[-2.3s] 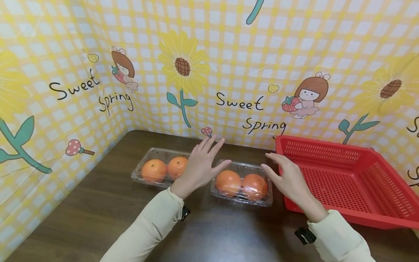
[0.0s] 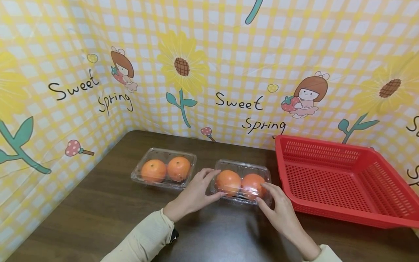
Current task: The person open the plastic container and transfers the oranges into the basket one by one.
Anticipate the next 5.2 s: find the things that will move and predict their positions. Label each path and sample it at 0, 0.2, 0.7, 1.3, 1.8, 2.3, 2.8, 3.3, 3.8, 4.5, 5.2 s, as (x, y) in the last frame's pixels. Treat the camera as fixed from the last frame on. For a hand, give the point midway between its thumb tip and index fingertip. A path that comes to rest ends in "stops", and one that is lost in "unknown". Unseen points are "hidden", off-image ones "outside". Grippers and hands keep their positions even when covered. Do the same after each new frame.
right hand: (251, 190) (251, 191) (253, 193) (256, 194) (257, 196) (257, 196) (257, 197) (256, 197) (255, 196) stops

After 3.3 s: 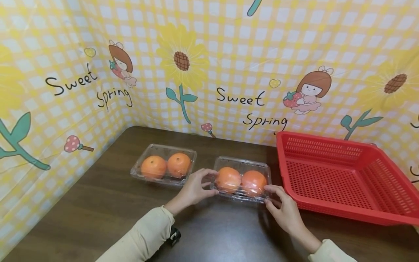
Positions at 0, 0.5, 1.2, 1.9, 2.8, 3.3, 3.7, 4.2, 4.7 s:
right hand: (257, 194) (255, 193) (253, 192) (253, 192) (251, 189) stops

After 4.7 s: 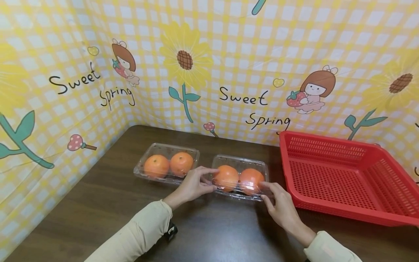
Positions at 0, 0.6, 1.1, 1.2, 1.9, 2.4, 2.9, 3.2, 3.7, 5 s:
left hand: (211, 179) (209, 179) (210, 179) (210, 179) (208, 179) (205, 183) (206, 187) (206, 186) (206, 186) (207, 181)
right hand: (253, 189) (254, 190) (255, 191) (254, 191) (256, 193) (257, 195) (257, 196) (257, 197) (257, 196) (260, 192)

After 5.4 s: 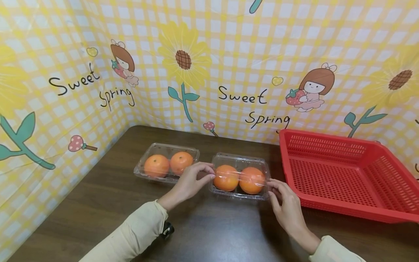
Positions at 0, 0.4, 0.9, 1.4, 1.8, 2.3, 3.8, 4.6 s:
clear plastic clamshell container: (239, 176) (239, 176) (239, 174) (239, 170) (240, 166) stops
left hand: (207, 175) (208, 168) (210, 155) (212, 141) (213, 132) (212, 127) (213, 129) (212, 137)
right hand: (260, 187) (262, 176) (264, 162) (265, 149) (264, 141) (263, 135) (257, 132) (258, 137)

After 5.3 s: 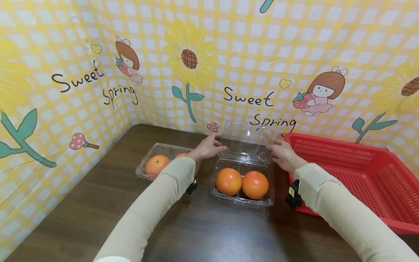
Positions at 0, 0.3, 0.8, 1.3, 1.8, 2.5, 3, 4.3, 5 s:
left hand: (216, 141) (216, 141) (215, 145) (215, 148) (215, 151) (214, 154) (215, 154) (218, 165) (211, 174)
right hand: (263, 143) (263, 145) (263, 150) (262, 155) (262, 156) (259, 158) (257, 157) (255, 170) (253, 173)

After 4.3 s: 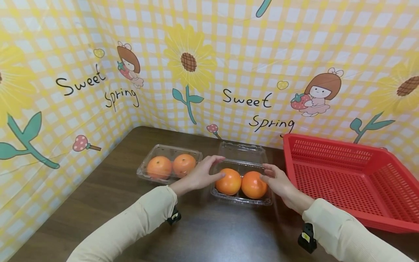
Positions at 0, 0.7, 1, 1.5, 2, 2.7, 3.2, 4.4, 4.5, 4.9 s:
left hand: (217, 165) (210, 175) (210, 176) stops
right hand: (254, 170) (252, 173) (252, 174) (252, 174) (250, 173) (246, 176) stops

